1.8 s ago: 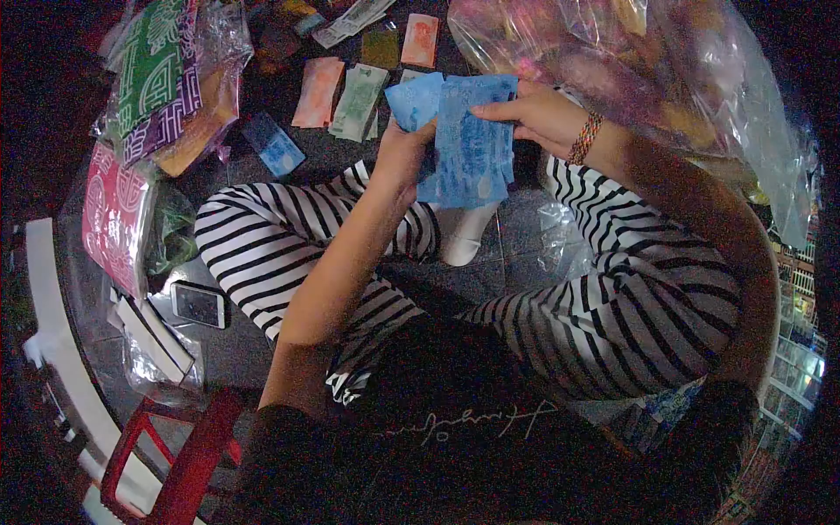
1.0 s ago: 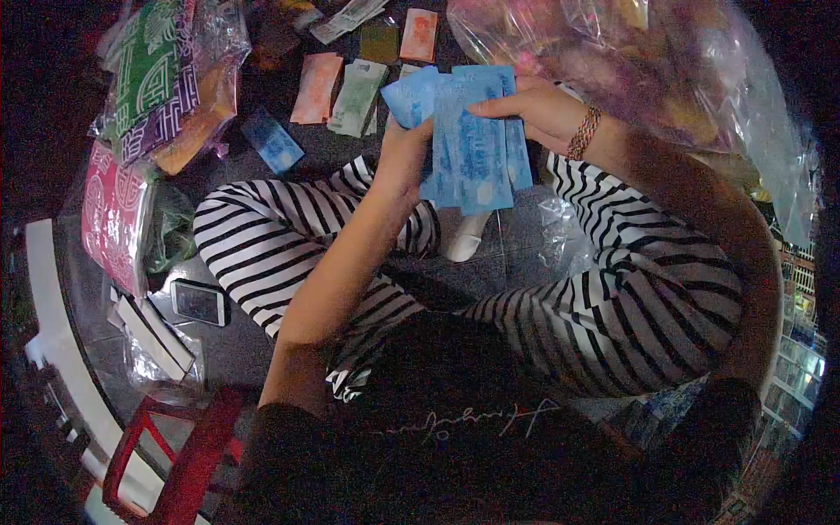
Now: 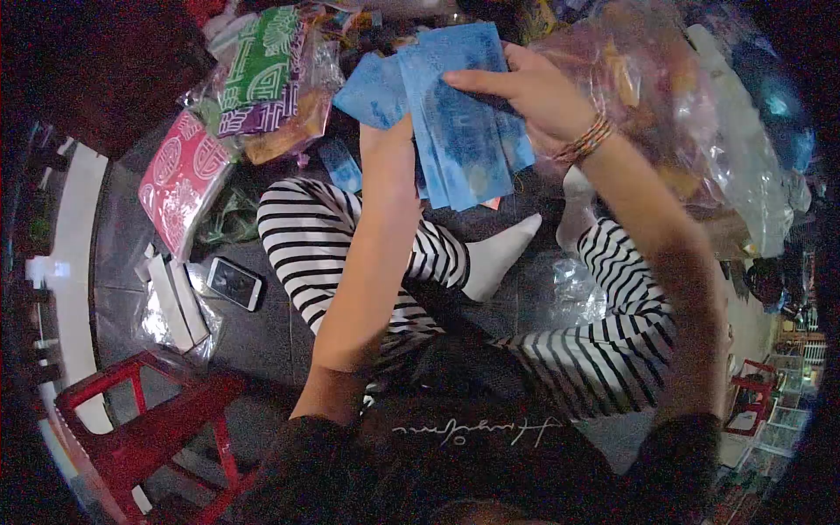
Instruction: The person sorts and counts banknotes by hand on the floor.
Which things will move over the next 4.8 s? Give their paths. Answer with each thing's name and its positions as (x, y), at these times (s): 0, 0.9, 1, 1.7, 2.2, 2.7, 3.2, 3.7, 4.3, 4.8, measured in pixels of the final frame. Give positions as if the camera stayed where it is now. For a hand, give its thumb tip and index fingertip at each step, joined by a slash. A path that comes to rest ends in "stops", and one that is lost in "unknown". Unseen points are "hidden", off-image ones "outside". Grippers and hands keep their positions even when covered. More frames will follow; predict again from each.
stack of blue banknotes: (446, 112) (504, 119) (501, 93) (478, 92) (428, 115) (429, 118) (429, 122) stops
left hand: (428, 99)/(407, 74) (512, 112)/(476, 65) (508, 100)/(468, 57) (473, 73)/(465, 61) (412, 102)/(409, 100) (409, 105)/(407, 104) stops
right hand: (449, 85)/(446, 80) (558, 123)/(521, 94) (536, 115)/(497, 85) (502, 95)/(486, 85) (454, 106)/(449, 101) (446, 114)/(442, 107) (441, 119)/(438, 110) stops

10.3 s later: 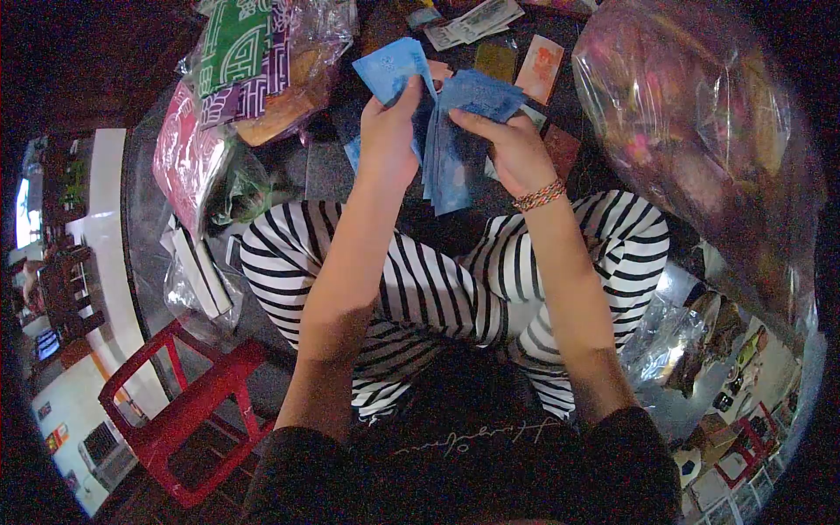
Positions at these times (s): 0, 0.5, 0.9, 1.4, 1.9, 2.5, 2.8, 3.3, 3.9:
left hand: (418, 78)/(429, 74) (413, 72)/(419, 70) (404, 76)/(412, 75) (409, 77)/(412, 69) (406, 70)/(412, 68) (422, 76)/(422, 69) (427, 78)/(425, 69) (399, 70)/(416, 72) (423, 80)/(425, 75)

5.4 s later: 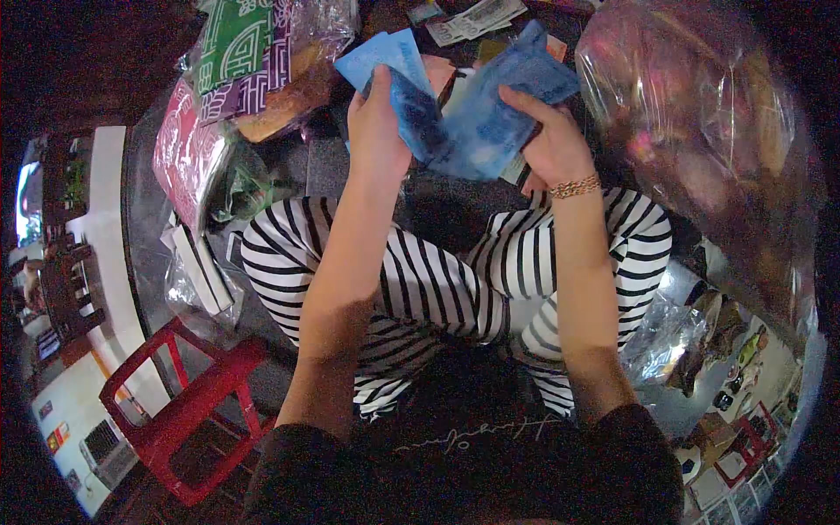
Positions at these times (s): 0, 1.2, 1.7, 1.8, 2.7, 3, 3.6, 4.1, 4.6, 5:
stack of blue banknotes: (466, 114) (454, 105) stops
left hand: (385, 67)/(398, 66) (423, 66)/(431, 69) (435, 71)/(439, 71) (424, 67)/(434, 71) (428, 71)/(433, 71) (405, 69)/(417, 70) (416, 69)/(425, 69) (426, 72)/(420, 68) (432, 73)/(436, 71) (429, 71)/(438, 74)
right hand: (512, 95)/(504, 71) (476, 103)/(477, 80) (471, 108)/(464, 85) (474, 105)/(469, 84) (470, 106)/(464, 87) (477, 99)/(474, 80) (475, 102)/(472, 82) (476, 101)/(473, 79) (481, 99)/(479, 80) (475, 102)/(471, 79)

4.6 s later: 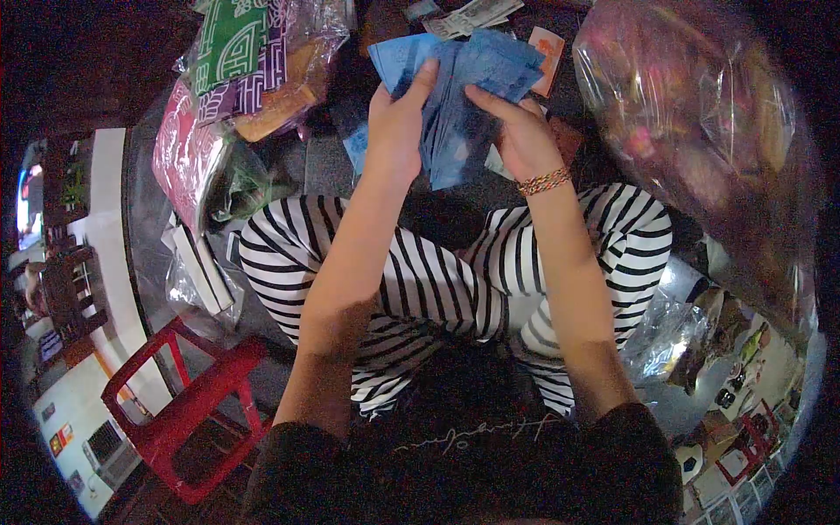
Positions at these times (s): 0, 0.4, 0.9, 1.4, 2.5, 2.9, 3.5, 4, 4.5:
left hand: (425, 69)/(429, 67) (422, 68)/(431, 70) (421, 68)/(430, 67) (413, 69)/(416, 67) (393, 66)/(411, 67) (414, 66)/(415, 63) (420, 72)/(424, 68) (413, 71)/(418, 68) (411, 62)/(423, 67)

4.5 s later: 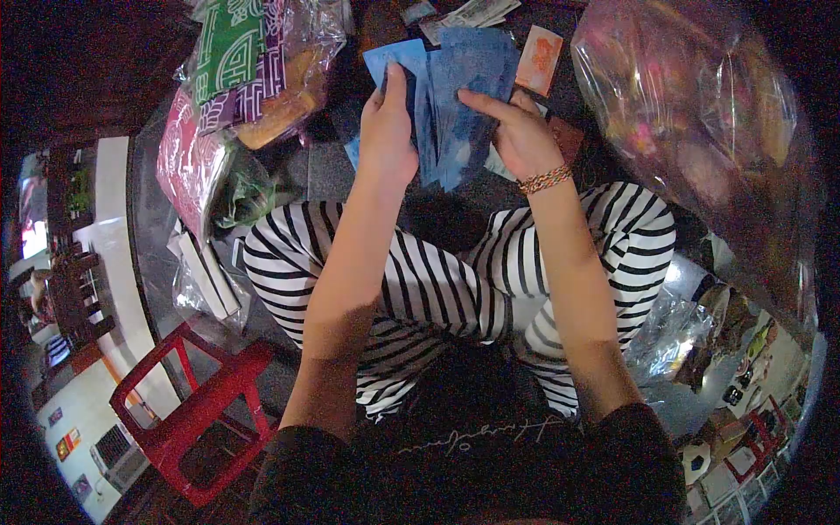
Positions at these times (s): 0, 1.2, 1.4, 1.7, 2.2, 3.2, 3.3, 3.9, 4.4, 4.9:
stack of blue banknotes: (446, 97) (444, 92) (450, 81) (459, 97) (466, 122) (471, 120) (472, 119) (472, 117) stops
left hand: (405, 67)/(418, 71) (433, 76)/(438, 67) (447, 77)/(443, 61) (415, 66)/(397, 39) (441, 130)/(441, 102) (434, 129)/(427, 110) (439, 127)/(431, 109) (439, 135)/(427, 104) (442, 135)/(432, 107) (440, 129)/(428, 99)
right hand: (468, 98)/(462, 78) (464, 102)/(469, 75) (461, 121)/(471, 93) (495, 117)/(502, 104) (492, 132)/(487, 112) (503, 136)/(509, 115) (500, 134)/(507, 112) (496, 131)/(495, 108) (499, 129)/(499, 107) (495, 128)/(504, 103)

